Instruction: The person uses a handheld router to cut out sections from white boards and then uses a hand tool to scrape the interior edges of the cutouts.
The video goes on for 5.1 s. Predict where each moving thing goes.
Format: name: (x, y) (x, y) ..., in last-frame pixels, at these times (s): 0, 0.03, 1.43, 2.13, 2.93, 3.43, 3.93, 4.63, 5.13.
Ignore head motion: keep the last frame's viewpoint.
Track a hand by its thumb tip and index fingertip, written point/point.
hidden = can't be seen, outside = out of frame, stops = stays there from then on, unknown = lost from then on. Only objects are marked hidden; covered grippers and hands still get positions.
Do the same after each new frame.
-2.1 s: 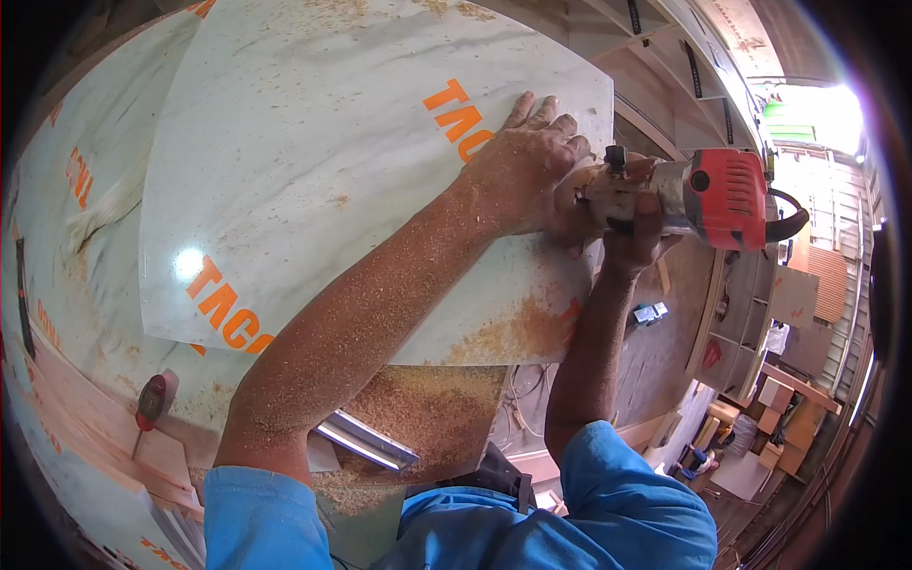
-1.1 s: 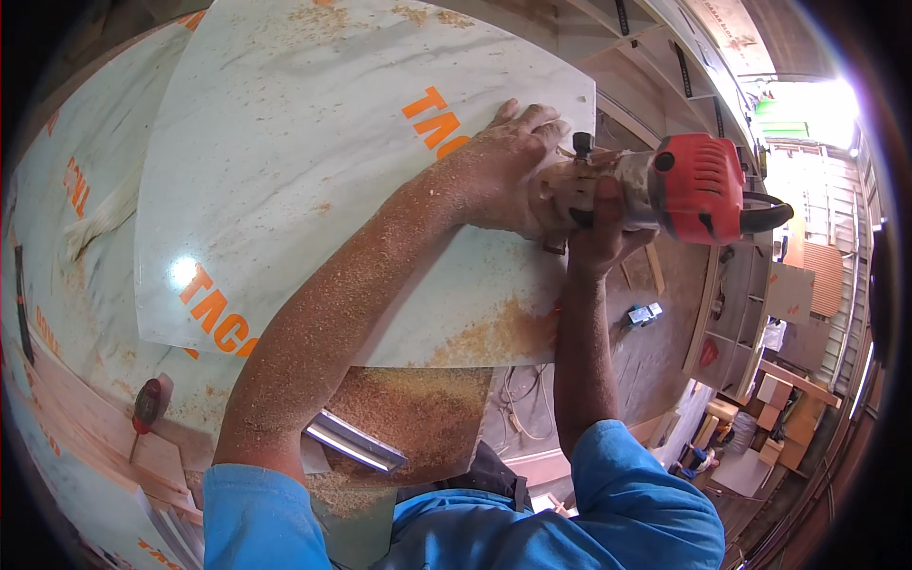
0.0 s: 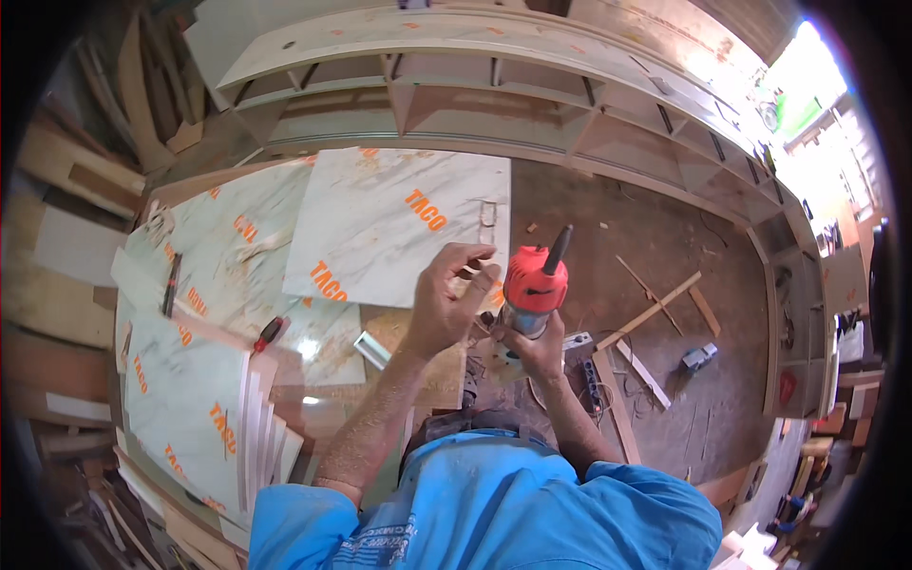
red handheld trim router: (533, 295) (520, 300) (329, 377) (301, 396) stops
chisel with red and black handle: (265, 338) (265, 338) (265, 338) (277, 320) (516, 258) (536, 245) (516, 213) (499, 224) (491, 237)
white marble-pattern board with cutout: (403, 224) (403, 224) (403, 224) (403, 224) (405, 224) (410, 220) (415, 229) stops
left hand: (488, 269)/(486, 252) (489, 278)/(486, 258) (257, 484)/(245, 475) (284, 515)/(281, 508) (354, 333)/(336, 317) (373, 250)/(343, 241) (378, 242)/(339, 234) (379, 244)/(339, 237) unknown
right hand: (495, 328)/(519, 296) (485, 339)/(510, 303) (313, 360)/(330, 369) (282, 321)/(274, 302) (521, 255)/(532, 260) (543, 241)/(547, 246) (530, 217)/(528, 213) (522, 235)/(528, 237) (510, 259)/(514, 258)

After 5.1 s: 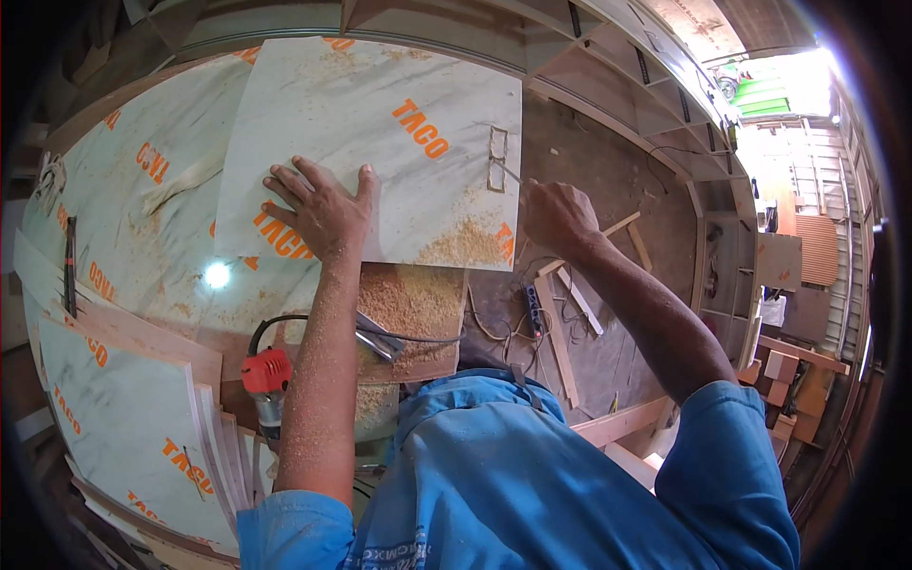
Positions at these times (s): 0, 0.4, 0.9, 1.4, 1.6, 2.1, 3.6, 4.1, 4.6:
chisel with red and black handle: (522, 182) (521, 188) (514, 212) (559, 208) (581, 192) (570, 135) (539, 112) (524, 102) (580, 159)
white marble-pattern board with cutout: (375, 148) (373, 141) (372, 139) (371, 138) (373, 138) (360, 159) (371, 176) (363, 184) (359, 174)
right hand: (532, 208)/(532, 206) (524, 217)/(529, 206) (507, 234)/(515, 217) (553, 214)/(573, 196) (584, 199)/(589, 190) (574, 131)/(569, 128) (549, 114)/(544, 112) (525, 102)/(523, 104) (580, 162)/(578, 164)

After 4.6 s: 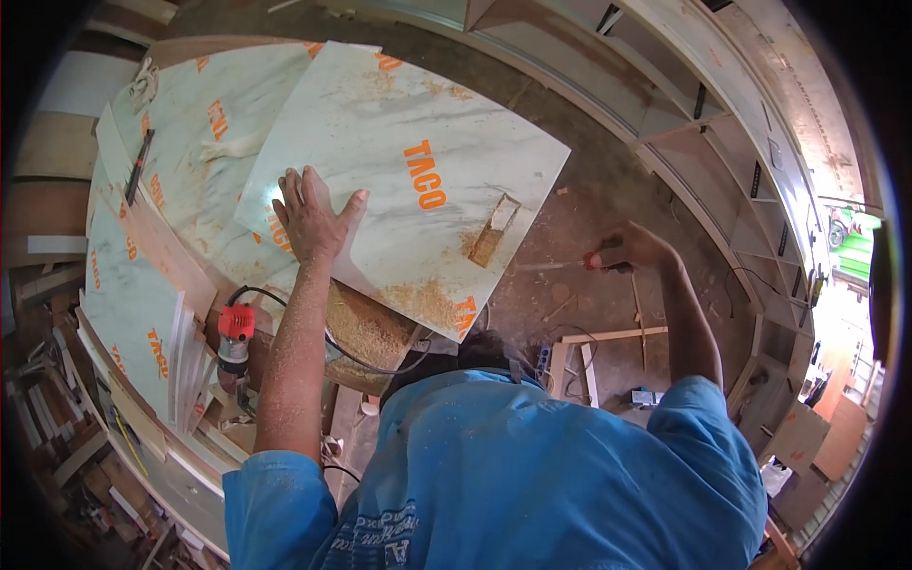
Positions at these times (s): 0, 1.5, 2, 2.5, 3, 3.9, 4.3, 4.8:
chisel with red and black handle: (590, 261) (498, 285) (482, 296) (460, 268) (654, 206) (502, 254) (566, 275) (574, 418)
white marble-pattern board with cutout: (403, 182) (404, 164) (403, 165) (407, 165) (408, 160) (373, 172) (366, 198) (374, 190)
left hand: (363, 196)/(306, 168) (366, 188)/(308, 163) (365, 189)/(305, 164) (369, 193)/(312, 163) (373, 189)/(315, 161) (321, 235)/(292, 222) (380, 288)/(371, 287) (369, 346)/(372, 355)
right hand: (592, 263)/(595, 263) (507, 266)/(528, 262) (479, 284)/(504, 286) (466, 245)/(462, 260) (654, 192)/(650, 220) (483, 246)/(495, 246) (550, 264)/(554, 264) (569, 416)/(572, 417)

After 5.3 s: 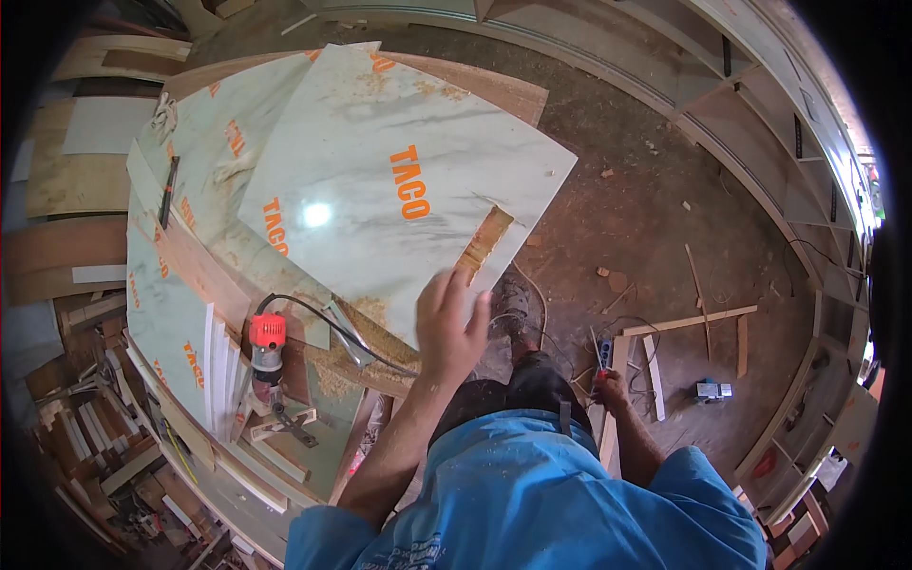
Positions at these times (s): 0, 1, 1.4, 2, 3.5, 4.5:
red handheld trim router: (265, 356) (265, 356) (267, 358) (255, 458) (578, 467) (512, 242)
chisel with red and black handle: (601, 373) (285, 244) (235, 252) stops
white marble-pattern board with cutout: (403, 185) (403, 185) (403, 185) (403, 185) (396, 183) (441, 180)
left hand: (484, 295)/(469, 268) (289, 448)/(301, 448) (262, 467)/(275, 469) (231, 454)/(240, 449) (417, 348)/(422, 284) (439, 105)/(400, 69)
right hand: (593, 379)/(597, 378) (271, 272)/(280, 249) (271, 336)/(291, 340) (274, 426)/(281, 402) (566, 461)/(579, 417) (504, 226)/(539, 210)

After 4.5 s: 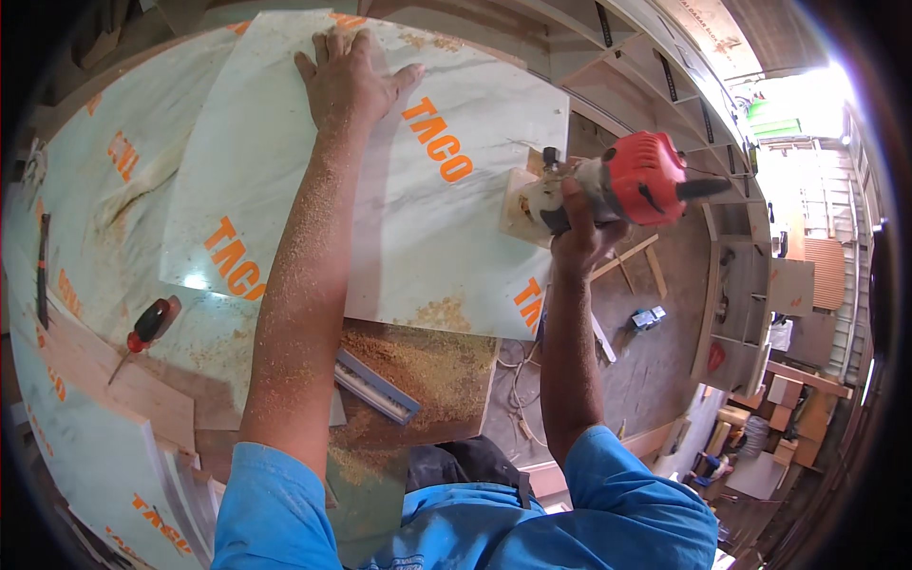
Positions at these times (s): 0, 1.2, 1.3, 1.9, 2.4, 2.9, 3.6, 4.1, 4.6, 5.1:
red handheld trim router: (606, 190) (607, 179) (610, 171) (610, 181) (615, 158) (619, 176) (609, 221) (607, 173) (602, 122) (603, 120)
right hand: (567, 182)/(593, 161) (571, 164)/(587, 142) (575, 164)/(589, 142) (576, 168)/(593, 149) (587, 153)/(594, 133) (585, 168)/(594, 150) (572, 219)/(594, 185) (571, 171)/(588, 147) (575, 114)/(588, 103) (569, 112)/(584, 99)

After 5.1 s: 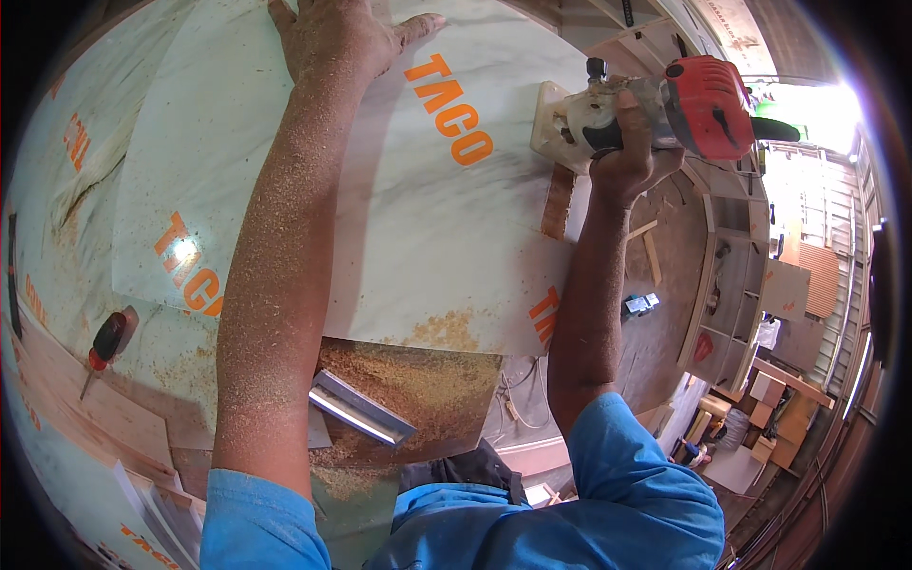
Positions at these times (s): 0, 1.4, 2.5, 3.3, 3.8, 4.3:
red handheld trim router: (658, 114) (667, 193) (650, 203) (641, 318) (655, 334) (606, 550)
white marble-pattern board with cutout: (368, 168) (372, 164) (369, 155) (368, 161) (377, 122) (377, 122)
left hand: (423, 21)/outside (421, 20)/outside (417, 27)/outside (363, 4)/outside (708, 306)/(698, 273) outside
right hand: (615, 96)/(633, 84) (634, 180)/(649, 156) (586, 200)/(615, 163) (653, 309)/(643, 300) (636, 347)/(645, 324) (558, 536)/(572, 504)

